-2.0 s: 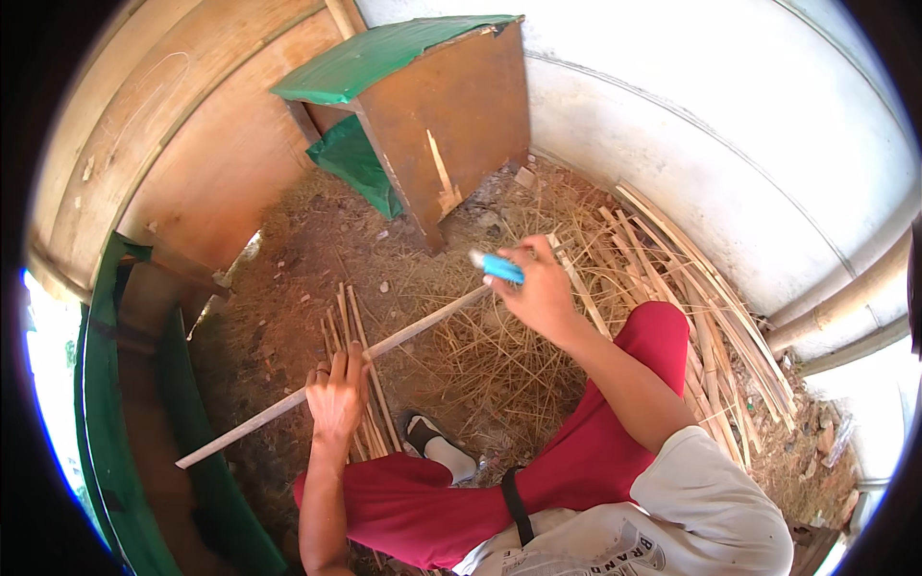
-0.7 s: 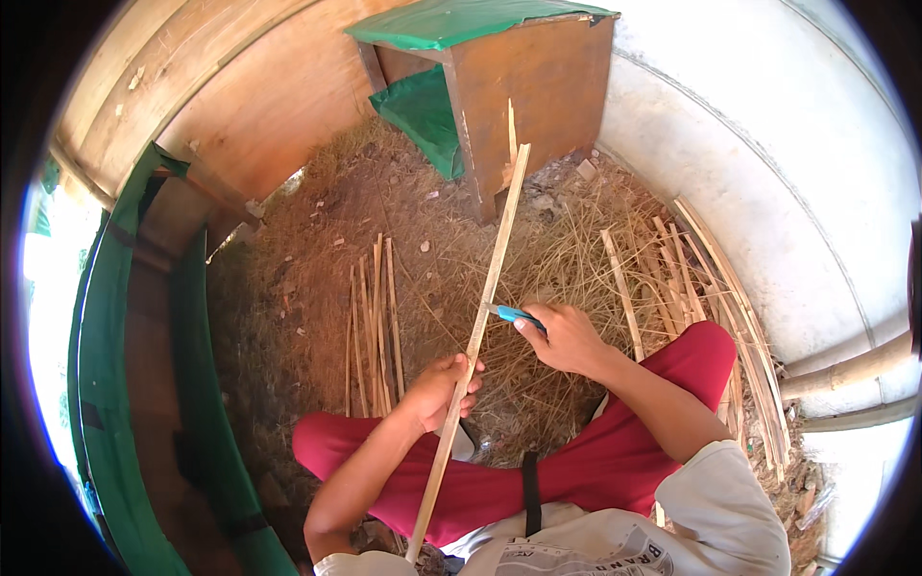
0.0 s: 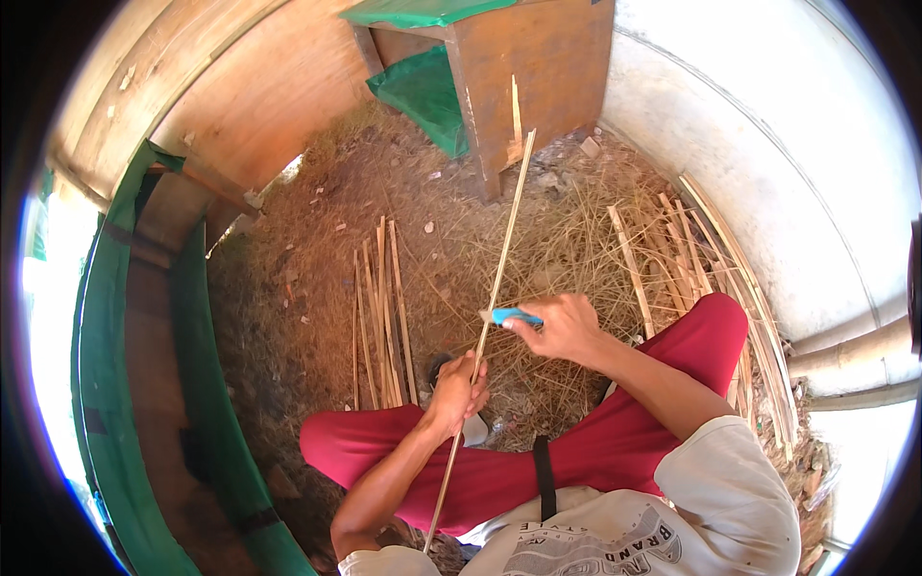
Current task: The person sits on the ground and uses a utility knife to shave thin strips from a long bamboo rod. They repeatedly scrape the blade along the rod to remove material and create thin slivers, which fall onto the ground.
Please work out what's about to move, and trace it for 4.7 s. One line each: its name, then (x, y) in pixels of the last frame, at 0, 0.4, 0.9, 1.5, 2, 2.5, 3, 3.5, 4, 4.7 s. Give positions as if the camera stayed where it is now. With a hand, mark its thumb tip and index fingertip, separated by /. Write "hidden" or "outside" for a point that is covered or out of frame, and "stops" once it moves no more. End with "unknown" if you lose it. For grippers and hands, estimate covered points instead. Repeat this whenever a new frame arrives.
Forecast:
long flat bamboo strip: (483, 340) (499, 342) (509, 359) (487, 390) (473, 377) (506, 327) (509, 340) (501, 374) (498, 400) (492, 331)
blue utility knife: (516, 317) (545, 279) (576, 246) (584, 240) (607, 255) (537, 317) (548, 284) (570, 249) (595, 238) (534, 307)
left hand: (470, 349)/(483, 373) (482, 364)/(492, 389) (475, 406)/(485, 431) (428, 476)/(436, 502) (435, 461)/(449, 484) (488, 348)/(503, 369) (491, 358)/(502, 382) (464, 436)/(471, 463) (429, 495)/(437, 524) (480, 337)/(493, 360)
right hand: (510, 327)/(522, 314) (536, 282)/(546, 273) (570, 246)/(578, 253) (580, 241)/(591, 253) (603, 253)/(622, 262) (532, 324)/(538, 318) (540, 290)/(548, 283) (563, 250)/(571, 256) (589, 239)/(605, 255) (527, 311)/(536, 311)

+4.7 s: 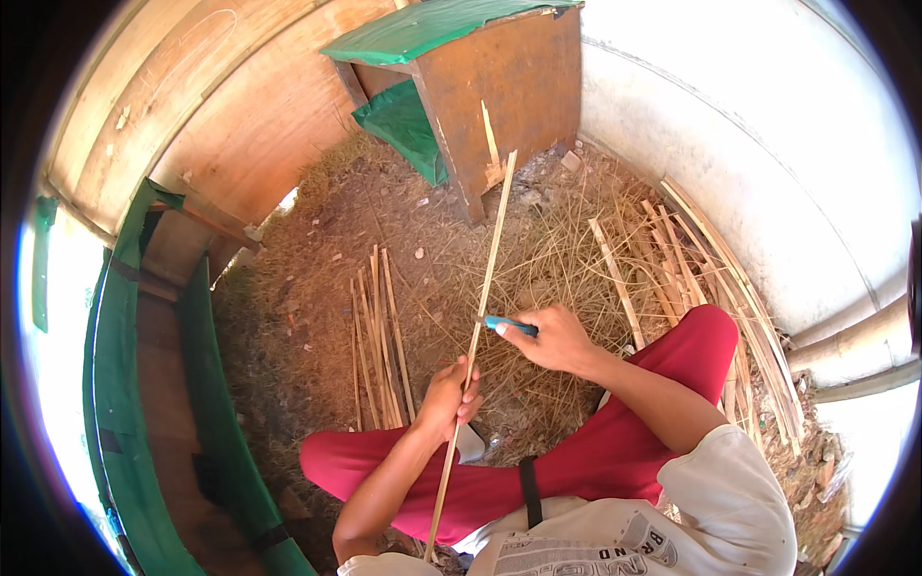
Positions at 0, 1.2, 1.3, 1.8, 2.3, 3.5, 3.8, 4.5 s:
long flat bamboo strip: (473, 350) (491, 360) (481, 362) (484, 351) (498, 362) (458, 409) (463, 380) (474, 373)
blue utility knife: (510, 325) (546, 267) (518, 307) (508, 349) (549, 266) (565, 243) (555, 261) (531, 286)
left hand: (461, 357)/(474, 377) (470, 394)/(478, 418) (466, 385)/(475, 406) (472, 367)/(482, 388) (477, 396)/(486, 422) (415, 501)/(429, 524) (432, 456)/(445, 479) (475, 438)/(472, 431)
right hand: (502, 330)/(514, 329) (536, 269)/(543, 272) (511, 310)/(520, 305) (503, 357)/(514, 345) (540, 270)/(549, 271) (559, 248)/(574, 267) (548, 267)/(570, 276) (543, 300)/(550, 297)

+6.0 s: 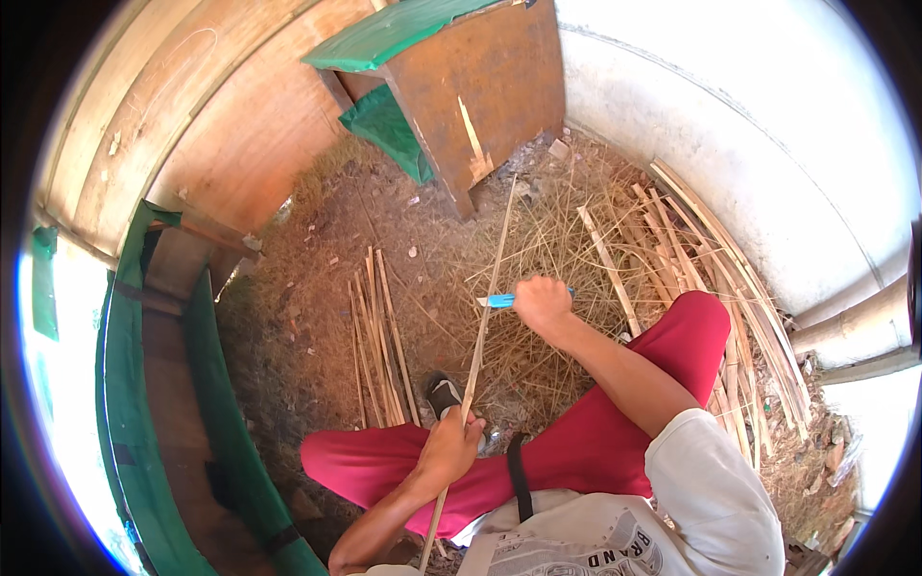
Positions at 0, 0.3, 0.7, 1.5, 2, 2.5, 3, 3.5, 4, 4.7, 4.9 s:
long flat bamboo strip: (474, 372) (474, 389) (478, 411) (447, 412) (415, 395) (413, 385) (433, 365) (470, 336) (478, 317) stops
blue utility knife: (509, 301) (526, 276) (539, 275) (569, 249) (529, 272) (532, 227) (523, 248) (510, 262) (525, 250) stops
left hand: (481, 422)/(469, 423) (475, 467)/(460, 468) (462, 506)/(448, 510) (428, 523)/(415, 529) (423, 498)/(412, 501) (425, 491)/(414, 496) (445, 448)/(437, 452) (481, 411)/(474, 410) (468, 408)/(456, 384) (462, 414)/(460, 392) (460, 410)/(465, 391)
right hand: (522, 297)/(528, 300) (542, 282)/(548, 287) (554, 272)/(557, 276) (570, 257)/(583, 262) (533, 301)/(541, 301) (526, 236)/(540, 245) (501, 265)/(512, 269) (479, 278)/(486, 286) (492, 264)/(498, 267) (489, 251)/(497, 259) (488, 248)/(497, 264)

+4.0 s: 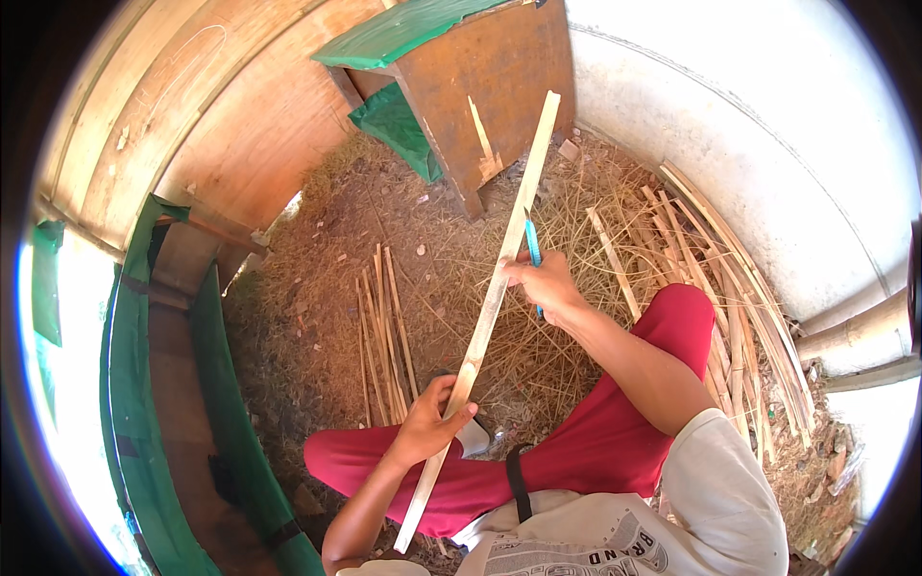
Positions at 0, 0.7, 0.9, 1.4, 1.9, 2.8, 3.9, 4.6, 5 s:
long flat bamboo strip: (487, 317) (486, 319) (487, 317) (490, 311) (488, 307) (485, 316) (479, 349) (478, 385) (473, 422)
blue utility knife: (534, 251) (536, 247) (535, 246) (538, 245) (536, 246) (513, 236) (509, 302) (527, 264) (548, 242)
left hand: (474, 408)/(463, 383) (468, 414)/(467, 391) (466, 409)/(472, 391) (458, 402)/(471, 389) (467, 412)/(466, 400) (471, 380)/(483, 393) (472, 408)/(465, 423) (455, 483)/(452, 496) (421, 530)/(433, 546)
right hand: (501, 264)/(507, 267) (499, 251)/(507, 259) (498, 248)/(507, 264) (502, 245)/(513, 263) (501, 248)/(512, 265) (517, 257)/(526, 259) (502, 312)/(516, 302) (525, 267)/(545, 273) (549, 249)/(570, 259)

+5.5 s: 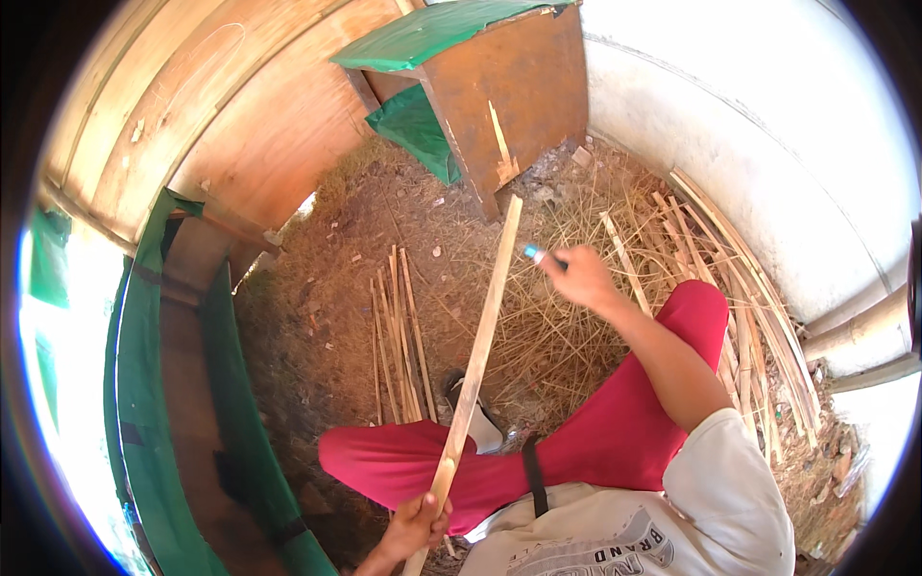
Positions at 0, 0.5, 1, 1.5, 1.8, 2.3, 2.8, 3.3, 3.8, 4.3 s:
long flat bamboo strip: (470, 389) (494, 330) (505, 341) (485, 347) (484, 351) (490, 359) (488, 384) (481, 413) (462, 393) (501, 337)
blue utility knife: (545, 258) (530, 313) (536, 295) (522, 322) (518, 318) (533, 278) (548, 264) (558, 259) (557, 250) (547, 260)
left hand: (433, 495)/(449, 513) (481, 367)/(498, 389) (490, 394)/(499, 418) (481, 377)/(491, 401) (477, 386)/(486, 410) (476, 413)/(478, 437) (458, 458)/(459, 483) (436, 521)/(436, 543) (436, 495)/(443, 515) (479, 394)/(484, 423)
right hand: (540, 260)/(552, 276) (524, 318)/(530, 314) (528, 300)/(529, 294) (521, 326)/(526, 314) (516, 325)/(527, 317) (528, 280)/(534, 282) (548, 270)/(555, 273) (561, 256)/(575, 266) (551, 250)/(564, 269) (523, 259)/(528, 279)

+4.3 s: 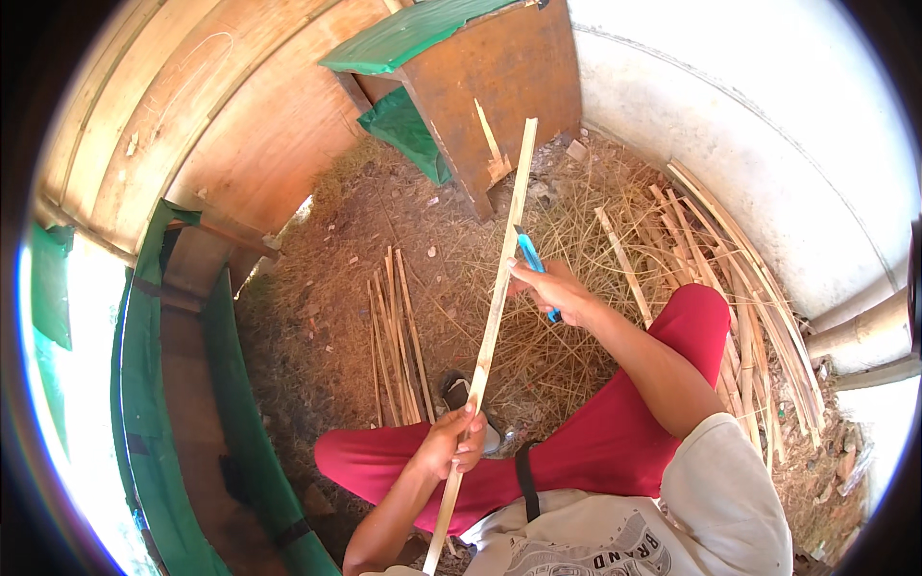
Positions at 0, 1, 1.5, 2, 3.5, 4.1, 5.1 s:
long flat bamboo strip: (488, 343) (500, 262) (534, 234) (543, 228) (541, 222) (552, 224) (556, 218)
blue utility knife: (534, 262) (582, 221) (596, 215) (606, 207) (609, 204) (596, 228) (606, 221)
left hand: (467, 400)/(472, 429) (446, 292)/(439, 307) (488, 268)/(478, 276) (470, 281)/(470, 277) (441, 310)/(440, 294) (464, 293)/(436, 252) (405, 301)/(377, 298)
right hand: (510, 263)/(516, 282) (551, 221)/(553, 227) (565, 210)/(573, 217) (575, 203)/(582, 210) (586, 189)/(576, 184) (575, 204)/(565, 213) (589, 203)/(586, 211)

